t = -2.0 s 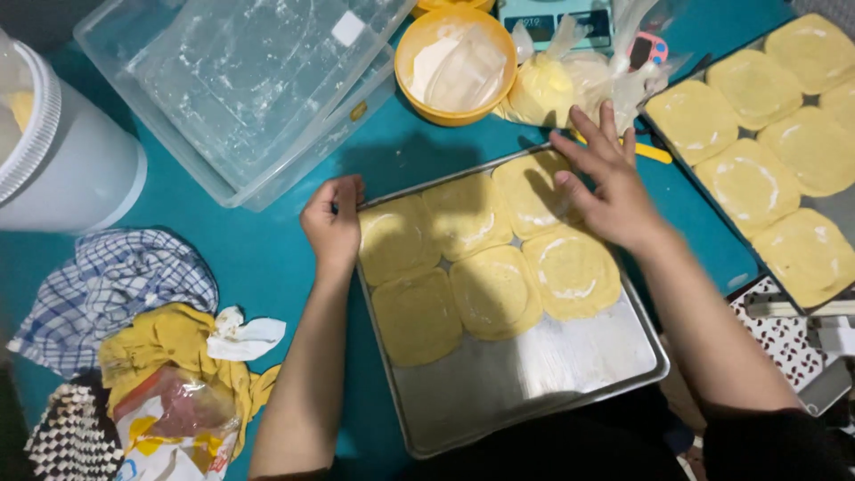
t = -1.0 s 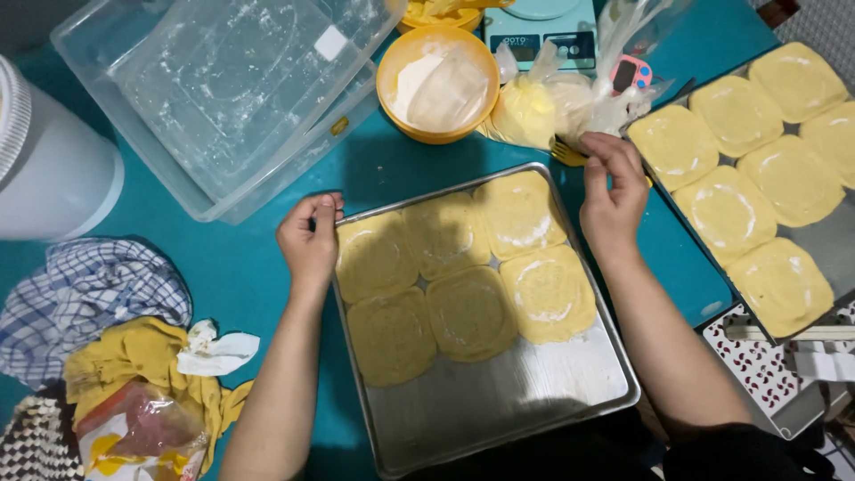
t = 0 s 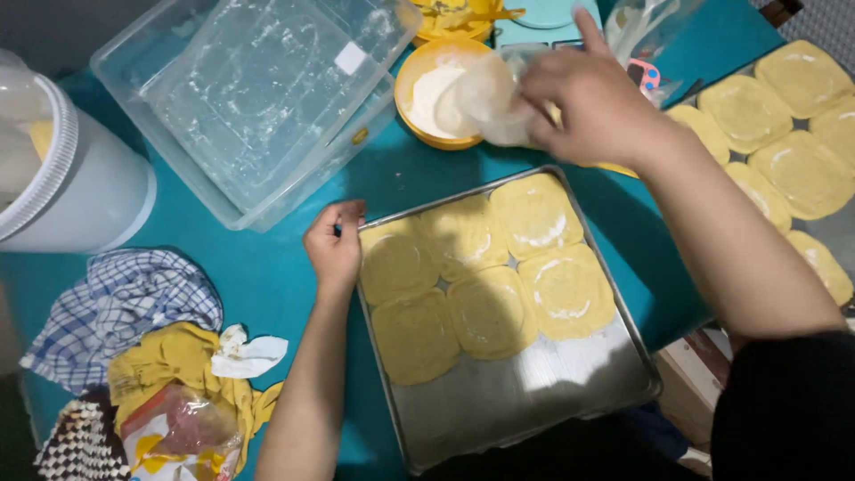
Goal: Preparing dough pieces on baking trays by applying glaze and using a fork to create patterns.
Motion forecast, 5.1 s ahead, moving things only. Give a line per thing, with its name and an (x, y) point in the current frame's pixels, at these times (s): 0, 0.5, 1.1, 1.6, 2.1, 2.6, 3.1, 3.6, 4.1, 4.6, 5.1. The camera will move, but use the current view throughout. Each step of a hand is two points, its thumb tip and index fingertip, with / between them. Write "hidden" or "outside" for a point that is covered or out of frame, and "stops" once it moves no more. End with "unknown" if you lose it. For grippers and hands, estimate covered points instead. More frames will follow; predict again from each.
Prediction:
clear round plastic cup: (502, 96) (546, 196) (539, 199) (534, 192) (534, 104) (450, 88) (450, 88) (450, 88) (450, 88) (451, 98) (536, 124)
yellow plastic fork: (617, 168) (617, 168) (617, 168) (617, 168) (607, 163) (598, 159) (656, 164) stops
left hand: (350, 205)/(358, 207) (352, 202)/(358, 203) (350, 202)/(357, 203) (351, 203)/(358, 204) (348, 202)/(355, 204) (356, 204)/(361, 207) (305, 205)/(341, 198) (286, 236)/(357, 204) (293, 222)/(372, 190) (341, 220)/(357, 207) (347, 210)/(363, 206)
right hand: (534, 121)/(534, 116) (566, 238)/(555, 232) (518, 245)/(496, 188) (520, 231)/(490, 180) (532, 122)/(529, 84) (597, 176)/(596, 169) (601, 192)/(592, 193) (666, 203)/(661, 190) (604, 188)/(595, 184) (489, 130)/(463, 108) (550, 173)/(548, 166)

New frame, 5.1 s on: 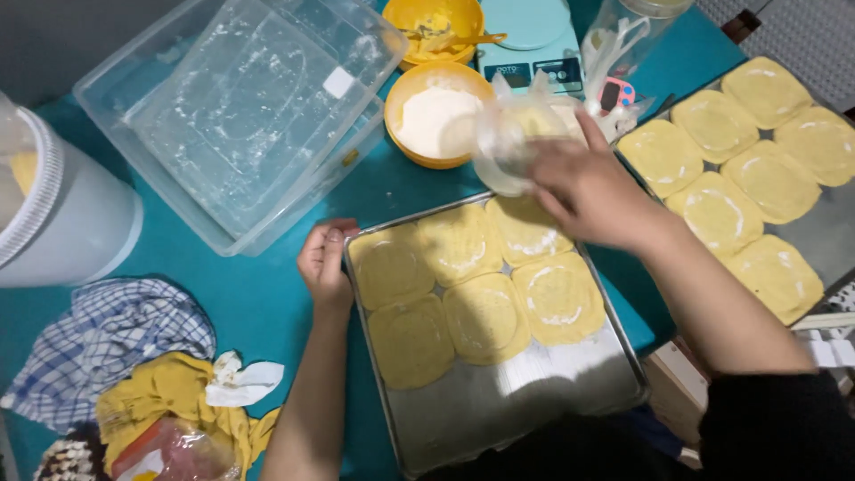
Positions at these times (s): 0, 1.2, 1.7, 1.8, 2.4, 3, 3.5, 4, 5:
clear round plastic cup: (517, 144) (524, 213) (484, 121) (451, 73) (439, 108) stops
yellow plastic fork: (631, 195) (631, 195) (631, 195) (631, 195) (591, 180) (565, 222) (573, 233) (586, 225) (578, 211)
right hand: (533, 191)/(530, 184) (505, 258)/(489, 200) (479, 169)/(454, 90) (442, 133)/(421, 39) (598, 195)/(588, 177) (536, 229)/(532, 210) (549, 243)/(548, 224) (563, 234)/(566, 216) (566, 222)/(567, 210)

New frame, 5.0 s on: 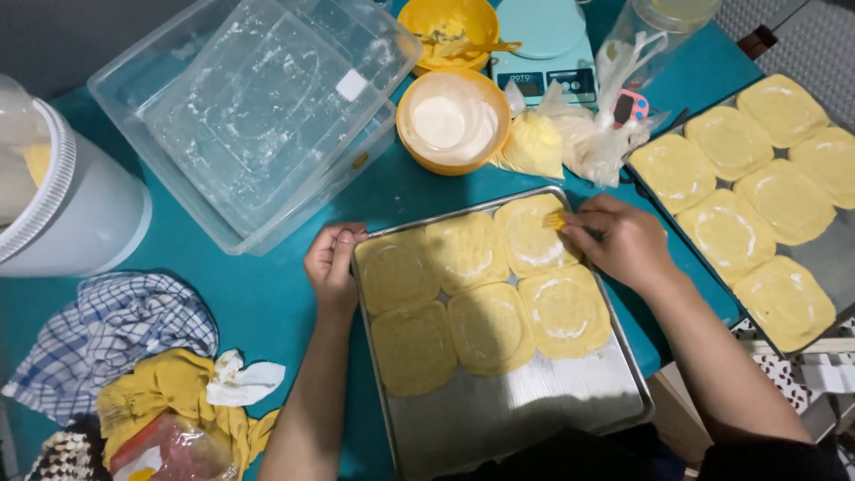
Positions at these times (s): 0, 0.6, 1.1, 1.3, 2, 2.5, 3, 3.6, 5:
yellow plastic fork: (581, 224) (585, 244) (580, 239) (573, 224) (617, 228) (631, 226) stops
left hand: (346, 234)/(358, 229) (346, 235)/(358, 230) (345, 234)/(356, 231) (345, 234)/(357, 231) (343, 234)/(356, 232) (344, 235)/(351, 233) (351, 243)/(350, 246) (344, 306)/(336, 291) unknown
right hand: (568, 235)/(570, 224) (580, 253)/(582, 244) (571, 242)/(575, 235) (569, 226)/(574, 218) (618, 252)/(623, 228) (613, 258)/(613, 246) (615, 265)/(605, 253) (614, 266)/(603, 254) (601, 260)/(598, 245)

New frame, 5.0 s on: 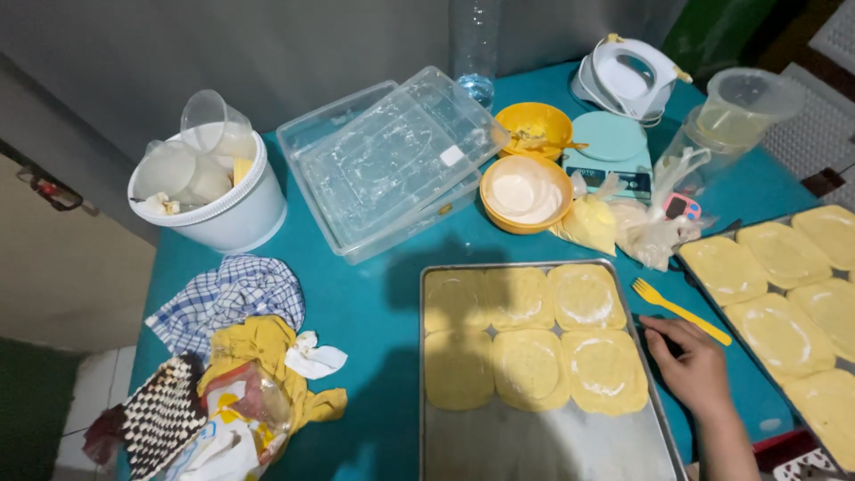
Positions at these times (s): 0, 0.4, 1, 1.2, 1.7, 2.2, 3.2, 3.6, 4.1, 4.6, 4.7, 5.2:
right hand: (649, 333)/(647, 319) (648, 331)/(645, 317) (647, 334)/(643, 320) (646, 331)/(642, 315) (642, 327)/(640, 308) (612, 332)/(604, 294) (619, 400)/(598, 381) (635, 391)/(612, 372) (597, 401)/(574, 385) (557, 417)/(527, 399) (550, 417)/(517, 398) (523, 419)/(484, 388)

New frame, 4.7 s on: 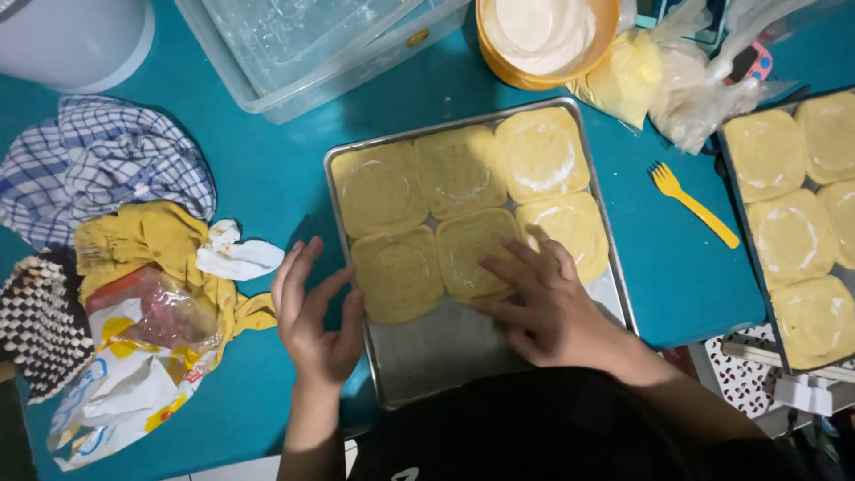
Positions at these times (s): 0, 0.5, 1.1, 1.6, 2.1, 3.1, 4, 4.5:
left hand: (356, 291)/(348, 271) (356, 293)/(348, 274) (356, 294)/(348, 278) (358, 293)/(351, 275) (353, 293)/(347, 273) (378, 291)/(362, 253) (384, 291)/(370, 253) (400, 300)/(381, 249)
right hand: (516, 329)/(482, 308) (485, 331)/(443, 298) (492, 326)/(451, 293) (536, 307)/(507, 301) (476, 265)/(443, 231) (453, 265)/(408, 235) (536, 251)/(509, 231) (531, 243)/(508, 226)

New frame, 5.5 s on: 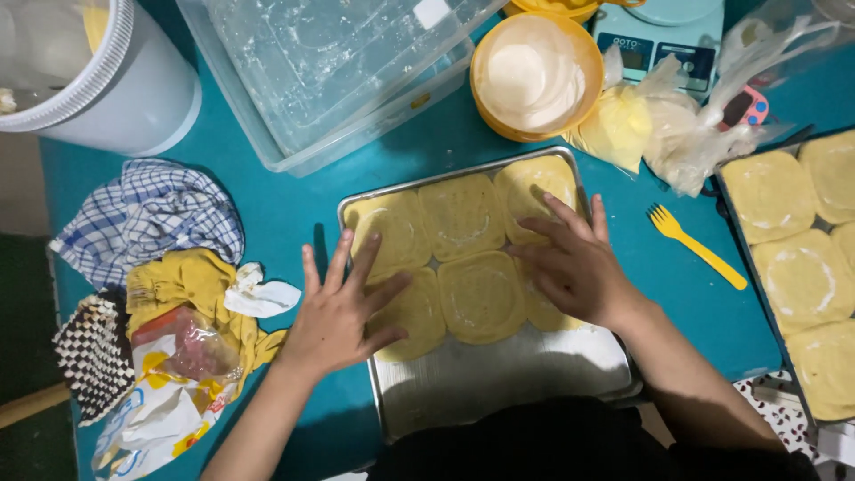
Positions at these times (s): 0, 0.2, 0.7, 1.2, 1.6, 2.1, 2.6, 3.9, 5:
left hand: (407, 337)/(405, 280) (412, 336)/(412, 278) (393, 338)/(393, 279) (388, 345)/(393, 283) (381, 339)/(376, 283) (357, 293)/(346, 236) (352, 285)/(348, 238) (331, 235)/(329, 220) (341, 234)/(338, 225)
right hand: (538, 277)/(512, 255) (538, 273)/(513, 255) (536, 272)/(513, 253) (535, 272)/(512, 253) (543, 263)/(519, 242) (548, 256)/(533, 234) (552, 262)/(532, 241) (591, 243)/(575, 224) (537, 205)/(531, 171)

